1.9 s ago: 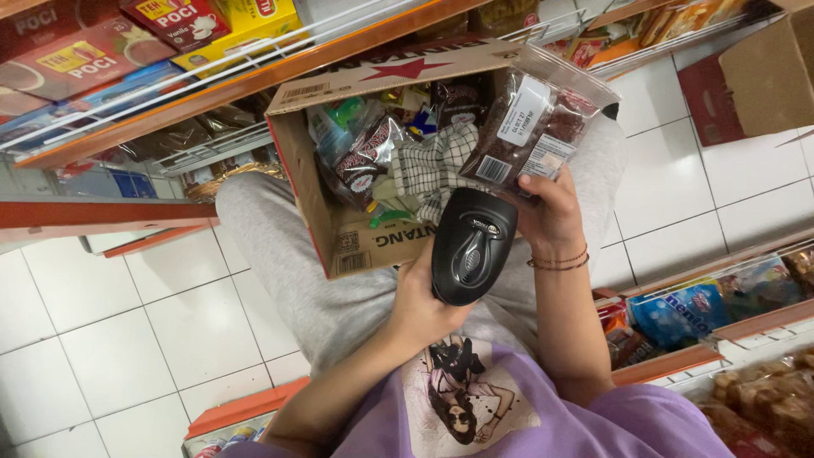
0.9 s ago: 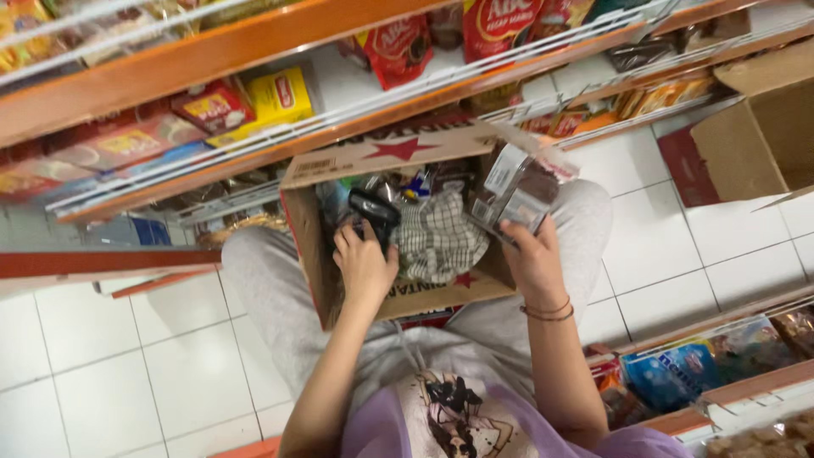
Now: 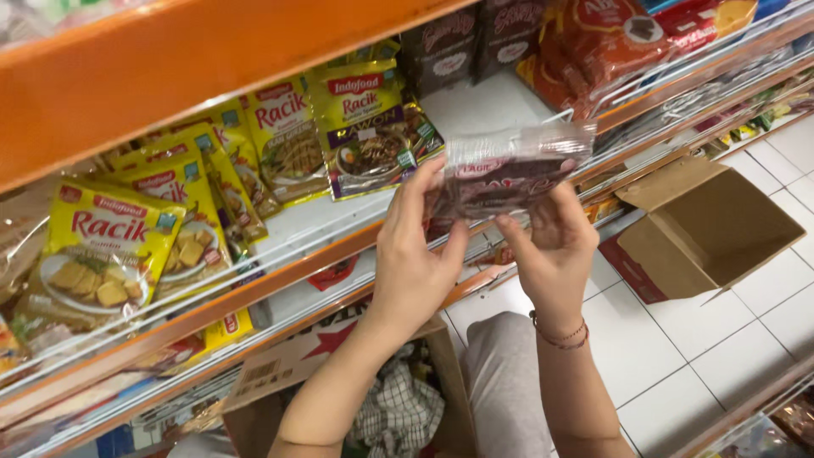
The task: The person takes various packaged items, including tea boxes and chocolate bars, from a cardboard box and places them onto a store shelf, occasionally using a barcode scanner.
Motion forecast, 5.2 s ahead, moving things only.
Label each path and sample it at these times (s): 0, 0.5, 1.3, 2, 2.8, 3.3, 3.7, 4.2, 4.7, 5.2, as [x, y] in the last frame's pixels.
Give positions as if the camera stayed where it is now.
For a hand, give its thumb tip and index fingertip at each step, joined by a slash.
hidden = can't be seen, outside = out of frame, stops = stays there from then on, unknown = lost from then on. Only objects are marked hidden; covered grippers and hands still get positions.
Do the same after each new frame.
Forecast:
black barcode scanner: hidden hidden hidden hidden [335, 389] [317, 402] [311, 404] stops
brown Safari chocolate packet: [511, 172] [505, 86] [474, 107] [453, 127] stops
brown Safari chocolate packet: [292, 437] [292, 437] [292, 437] [292, 437] [292, 437] [307, 410] outside outside [390, 414] [498, 84]
left hand: [460, 223]/[435, 161] [467, 138]/[431, 102] [477, 150]/[451, 118] [497, 236]/[492, 208] [355, 431]/[326, 384] [345, 434]/[312, 399] [336, 422]/[316, 404] [366, 402]/[343, 361] [430, 373]/[416, 307] [469, 197]/[458, 166]
right hand: [499, 221]/[527, 172] [506, 132]/[543, 104] [507, 121]/[502, 112] [528, 157]/[537, 134] [362, 371]/[354, 351] [358, 369]/[366, 350] [358, 405]/[366, 388] [407, 378]/[393, 374] [479, 355]/[507, 291] [511, 197]/[533, 129]

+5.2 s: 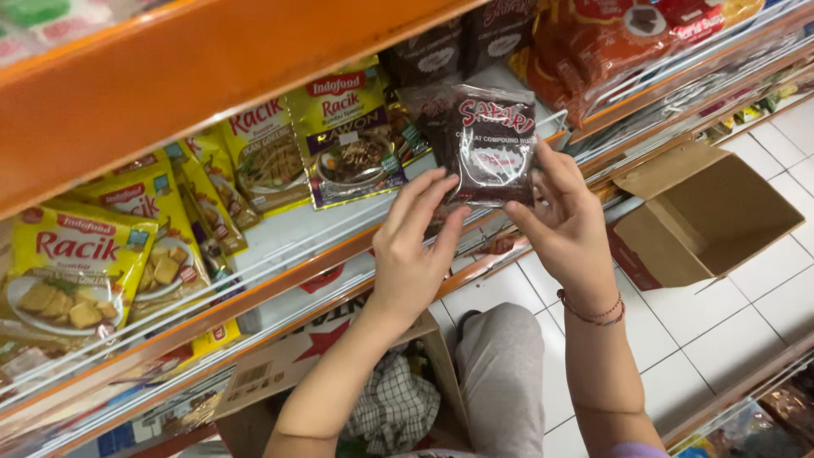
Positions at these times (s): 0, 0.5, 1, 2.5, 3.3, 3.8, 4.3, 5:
black barcode scanner: [304, 405] [304, 405] [304, 405] [304, 405] [289, 408] [273, 445] stops
brown Safari chocolate packet: [492, 146] [466, 118] [457, 113] hidden hidden hidden hidden hidden
brown Safari chocolate packet: hidden hidden hidden [320, 377] [329, 356] [392, 403] [397, 419] [348, 455]
olive green cloth: hidden hidden hidden hidden [339, 416] [356, 395] outside outside
left hand: [463, 211]/[451, 179] [458, 168]/[450, 141] [455, 164]/[449, 143] [342, 428]/[338, 415] [325, 439]/[313, 399] [356, 406]/[348, 395] outside outside/[327, 447]
right hand: [507, 209]/[530, 139] [499, 148]/[512, 113] [496, 139]/[505, 126] [378, 384]/[372, 370] [340, 359]/[344, 338] [403, 394]/[414, 363] [419, 430]/[397, 398] [388, 456]/[354, 423]

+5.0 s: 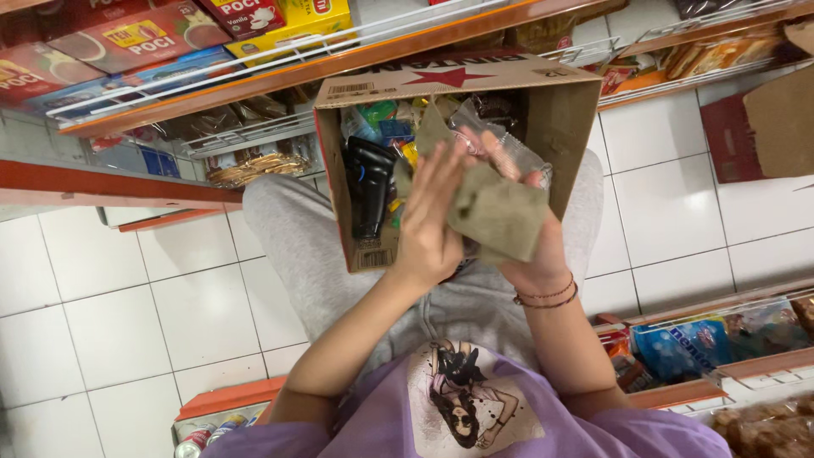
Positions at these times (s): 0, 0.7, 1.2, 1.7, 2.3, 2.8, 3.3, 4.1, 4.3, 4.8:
brown Safari chocolate packet: [502, 150] [512, 145] [491, 207] [468, 217] [473, 216] [507, 162] [581, 167] [554, 143] [547, 138] [555, 162]
olive green cloth: [490, 204] [486, 211] [431, 149] [433, 157] [417, 165] [431, 185] [415, 181] stops
checkered cloth: [469, 185] [469, 185] [469, 185] [469, 185] [469, 185] [486, 179] [502, 173] [558, 187] [558, 204] [480, 213]
left hand: [450, 204]/[465, 150] [462, 240]/[471, 214] [367, 151]/[420, 124] [453, 181]/[428, 161] [447, 193]/[465, 147] [442, 228]/[467, 208] [486, 215]/[511, 152] [534, 248]/[539, 153] [542, 243]/[573, 193] [456, 237]/[486, 217]
right hand: [537, 173]/[488, 146] [572, 153]/[527, 117] [516, 185]/[500, 158] [481, 193]/[453, 173] [488, 182]/[459, 173] [554, 152]/[504, 130] [640, 164]/[598, 136] [587, 182]/[555, 143] [581, 180]/[537, 152] [620, 167]/[577, 131]

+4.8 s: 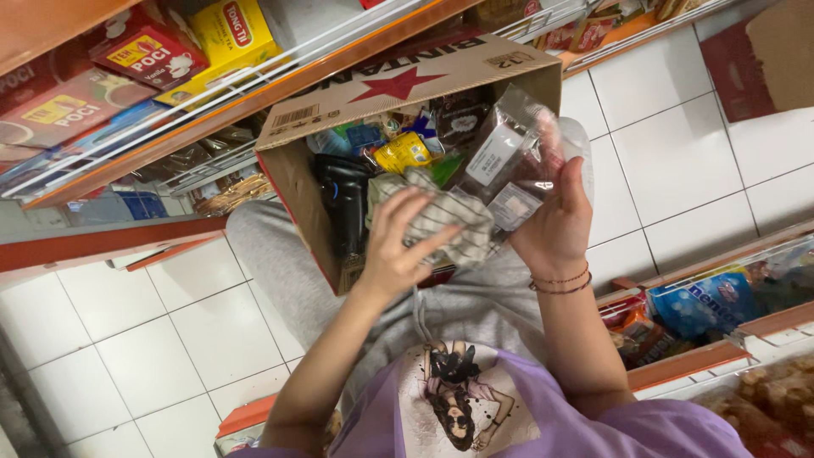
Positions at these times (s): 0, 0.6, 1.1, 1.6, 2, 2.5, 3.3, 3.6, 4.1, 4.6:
black barcode scanner: [346, 197] [346, 197] [346, 197] [346, 197] [346, 197] [346, 197] [345, 192] [361, 192] [424, 244] [389, 187]
brown Safari chocolate packet: [511, 163] [455, 228] [515, 223] [497, 179] [497, 165] [517, 171] [442, 188] [472, 166] [490, 152] [505, 147]
checkered cloth: [448, 223] [432, 180] [461, 208] [445, 219] [467, 214] [434, 209] [461, 196] stops
left hand: [432, 247]/[456, 225] [453, 255]/[432, 176] [476, 264]/[484, 230] [465, 272]/[462, 243] [470, 269]/[461, 266] [425, 223]/[418, 185] [388, 226]/[322, 173] [371, 237]/[330, 185] [432, 280]/[417, 257] [400, 231]/[371, 192]
right hand: [584, 156]/[537, 121] [477, 197]/[482, 170] [495, 251]/[474, 201] [539, 184]/[470, 159] [561, 159]/[490, 134] [601, 144]/[525, 104] [497, 171]/[460, 159] [488, 172]/[488, 151] [502, 159]/[500, 139] [516, 154]/[521, 132]

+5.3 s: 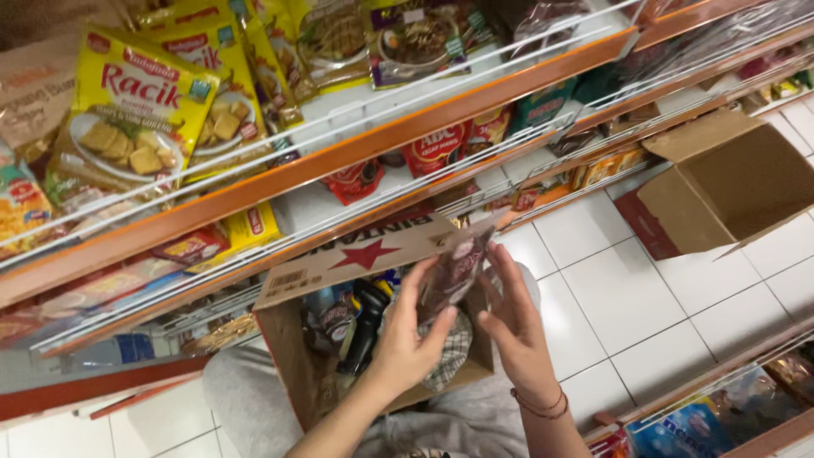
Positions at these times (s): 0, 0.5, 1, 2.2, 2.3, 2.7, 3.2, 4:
brown Safari chocolate packet: [458, 267] [622, 98] [652, 18] outside outside outside outside outside
left hand: [453, 310]/[431, 258] [559, 155]/[536, 71] [548, 104]/[573, 36] [544, 109]/[552, 56] [543, 110]/[550, 59] [541, 119]/[546, 62] [514, 226]/[532, 191] [352, 338]/[321, 323]
right hand: [482, 313]/[496, 249] [626, 160]/[656, 127] [679, 62]/[687, 44] [620, 64]/[626, 47] [612, 68]/[619, 52] [607, 67]/[606, 56] [587, 158]/[589, 142] [373, 339]/[367, 337]

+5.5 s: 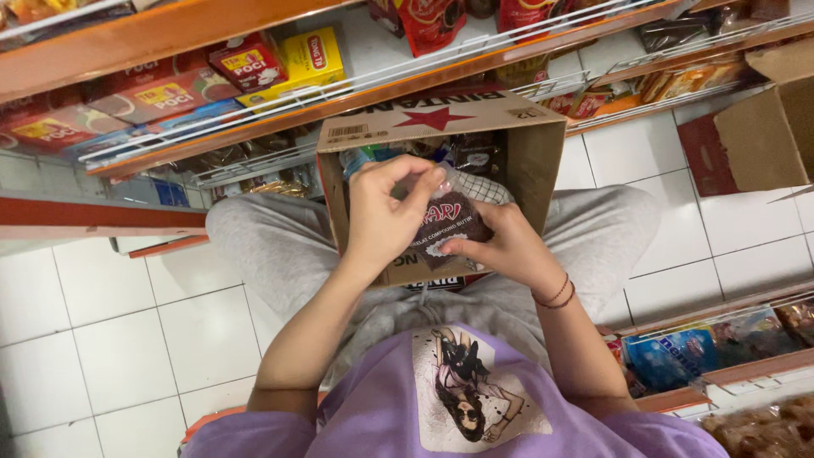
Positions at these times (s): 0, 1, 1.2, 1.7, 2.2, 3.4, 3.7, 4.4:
brown Safari chocolate packet: [445, 219] outside outside outside outside hidden hidden hidden
brown Safari chocolate packet: [477, 156] hidden hidden hidden hidden [471, 168] [467, 166] [463, 193]
checkered cloth: [483, 191] [483, 191] [483, 191] [483, 191] [483, 191] [451, 250] [406, 227] [382, 212]
left hand: [437, 171]/[437, 172] outside outside outside outside [431, 248]/[447, 236] [381, 222]/[380, 195] [456, 197]/[448, 179]
right hand: [446, 250]/[452, 225] outside outside outside outside [470, 177]/[486, 154] [448, 183]/[490, 144] [447, 238]/[497, 193]

